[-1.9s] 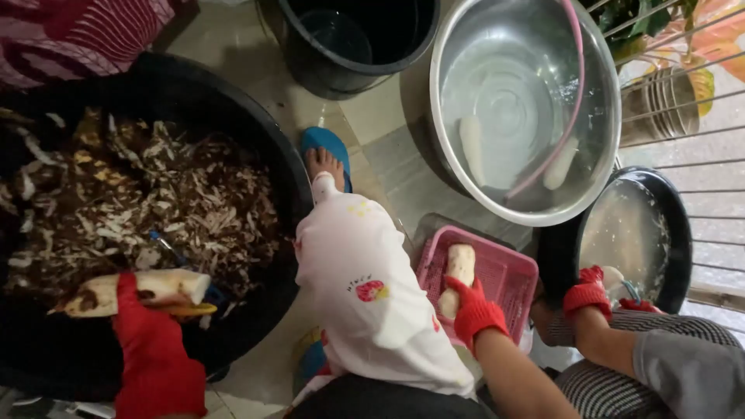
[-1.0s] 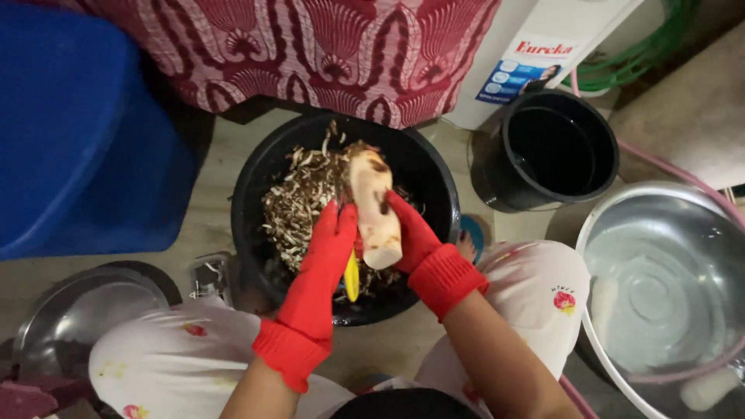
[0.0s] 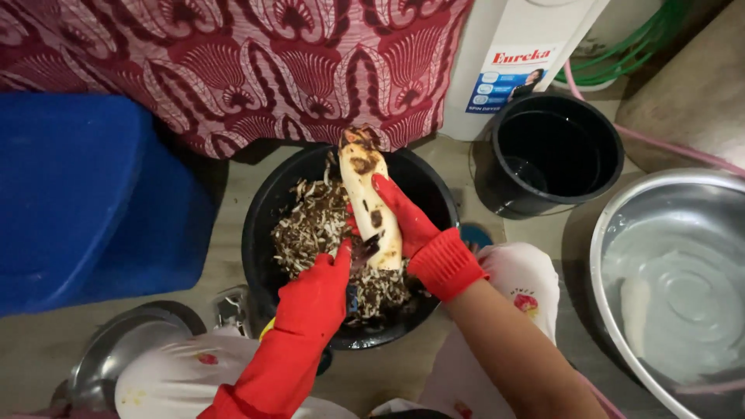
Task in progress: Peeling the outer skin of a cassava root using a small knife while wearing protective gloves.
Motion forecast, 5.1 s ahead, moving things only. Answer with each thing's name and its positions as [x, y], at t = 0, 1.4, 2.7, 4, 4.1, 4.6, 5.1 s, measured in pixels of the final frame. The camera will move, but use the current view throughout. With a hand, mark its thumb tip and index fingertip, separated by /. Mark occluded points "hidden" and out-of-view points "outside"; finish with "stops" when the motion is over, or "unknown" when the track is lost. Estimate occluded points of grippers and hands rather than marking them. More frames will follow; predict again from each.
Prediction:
large peeled cassava root: [370, 200] [375, 206] [379, 209] [385, 205] stops
small yellow-handled knife: [347, 263] [355, 251] [362, 235] [358, 236] [363, 232] [355, 239] [359, 235]
left hand: [334, 288]/[344, 246] [362, 260]/[356, 234] [367, 240]/[361, 222] [366, 244]/[359, 212] [369, 238]/[361, 212] [358, 251]/[351, 229] [364, 246]/[350, 219]
right hand: [372, 182]/[354, 197] [375, 180]/[361, 177] [386, 178]/[350, 201] [394, 176]/[360, 190] [394, 176]/[359, 190] [385, 174]/[356, 187] [377, 174]/[369, 168]

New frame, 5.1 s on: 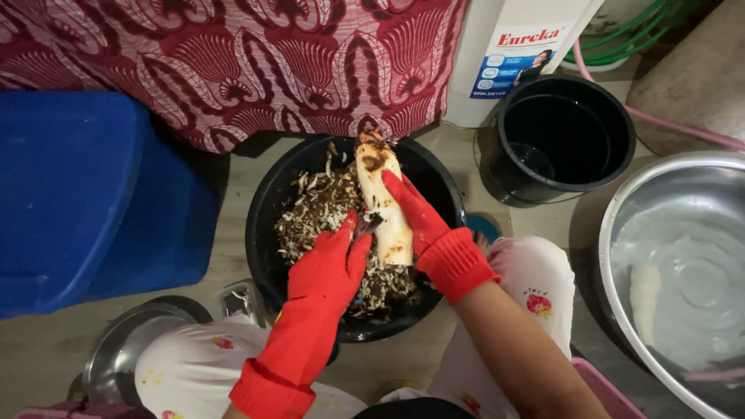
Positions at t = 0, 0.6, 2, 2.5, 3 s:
large peeled cassava root: [383, 200] [380, 219] [393, 197] [396, 202] [391, 213]
small yellow-handled knife: [361, 232] [322, 239] [356, 233] [360, 233] [331, 223]
left hand: [365, 243]/[352, 216] [348, 247]/[349, 215] [361, 246]/[363, 216] [366, 242]/[362, 216] [350, 233]/[355, 207]
right hand: [377, 171]/[369, 164] [377, 187]/[354, 224] [402, 177]/[393, 161] [401, 179]/[390, 163] [384, 180]/[366, 215]

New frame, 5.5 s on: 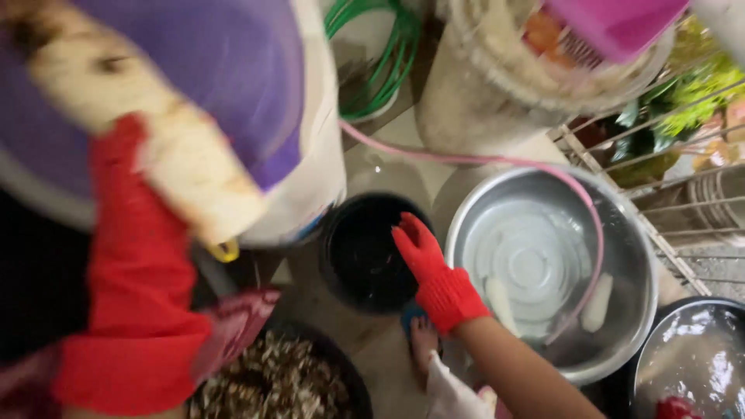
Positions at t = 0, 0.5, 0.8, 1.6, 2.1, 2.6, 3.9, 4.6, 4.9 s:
large peeled cassava root: [140, 122] [142, 126] [145, 126] [135, 111] [316, 395] outside outside outside outside
small yellow-handled knife: [221, 247] hidden hidden [185, 212] hidden hidden outside outside outside
left hand: [154, 133]/[144, 132] [167, 195]/[124, 152] [175, 148]/[125, 119] [163, 135]/[126, 98] [327, 403]/[300, 359] outside outside outside outside
right hand: [394, 230]/[403, 214] [339, 77]/[345, 56] [289, 16]/outside [355, 207]/[358, 191] [337, 379]/[312, 372] outside outside outside outside

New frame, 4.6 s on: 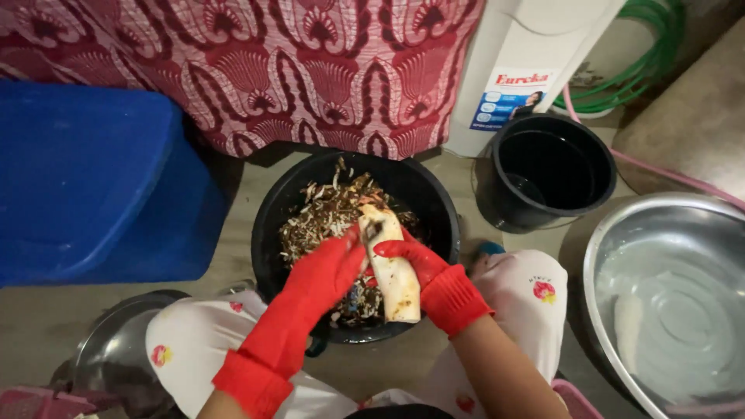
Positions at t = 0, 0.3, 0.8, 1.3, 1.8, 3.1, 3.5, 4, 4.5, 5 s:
large peeled cassava root: [390, 263] [391, 257] [390, 258] [386, 262] [375, 257] [377, 249] stops
small yellow-handled knife: [365, 242] [357, 245] [356, 248] [356, 242] [351, 224] [349, 240] [346, 245] [332, 232] [354, 235] [339, 234]
left hand: [362, 251]/[354, 231] [356, 259]/[352, 233] [355, 262]/[353, 242] [355, 255]/[350, 235] [357, 233]/[348, 215] [358, 248]/[350, 232] [354, 254]/[349, 237] [342, 228]/[339, 225] [362, 239]/[351, 224] [354, 237]/[343, 209]
right hand: [375, 252]/[377, 219] [371, 244]/[376, 207] [368, 252]/[371, 213] [367, 250]/[369, 221] [347, 256]/[357, 211] [365, 265]/[369, 216] [368, 265]/[375, 213] [358, 266]/[367, 219] stops

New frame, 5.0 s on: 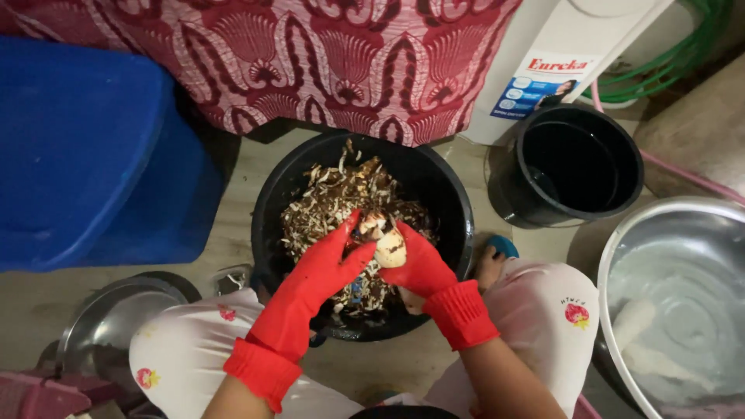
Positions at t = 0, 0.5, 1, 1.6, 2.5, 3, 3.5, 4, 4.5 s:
large peeled cassava root: [395, 256] [396, 248] [393, 241] [392, 245] [392, 263] [397, 271] [396, 277] [394, 279] [383, 262]
small yellow-handled knife: [355, 242] [357, 250] [369, 222] [342, 270] [377, 218] [379, 236] [370, 236] [345, 264] [350, 283]
left hand: [374, 248]/[359, 213] [380, 264]/[370, 212] [386, 223]/[371, 215] [354, 215]/[366, 218] [387, 232]/[376, 210] [390, 242]/[378, 206] [378, 240]/[373, 210] [358, 212]/[370, 228] [380, 230]/[368, 231]
right hand: [374, 275]/[383, 228] [386, 279]/[388, 223] [385, 259]/[391, 212] [384, 272]/[386, 225] [381, 266]/[382, 225] [371, 283]/[368, 228] [376, 281]/[371, 241] [387, 283]/[373, 254] [377, 235]/[376, 222]

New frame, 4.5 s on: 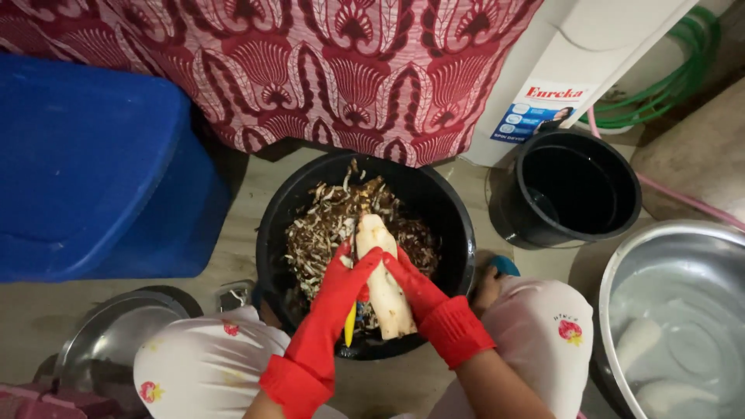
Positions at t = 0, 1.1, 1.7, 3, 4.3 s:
large peeled cassava root: [384, 277] [403, 287] [411, 286] [425, 259] [432, 258]
small yellow-handled knife: [352, 297] [374, 243] [385, 256] [318, 285] [337, 296]
left hand: [382, 245]/[370, 246] [377, 252]/[370, 231] [391, 269]/[380, 225] [345, 249]/[329, 242] [363, 294]/[351, 288]
right hand: [379, 250]/[378, 237] [379, 286]/[391, 223] [392, 278]/[401, 218] [437, 235]/[410, 237] [454, 231]/[425, 238]

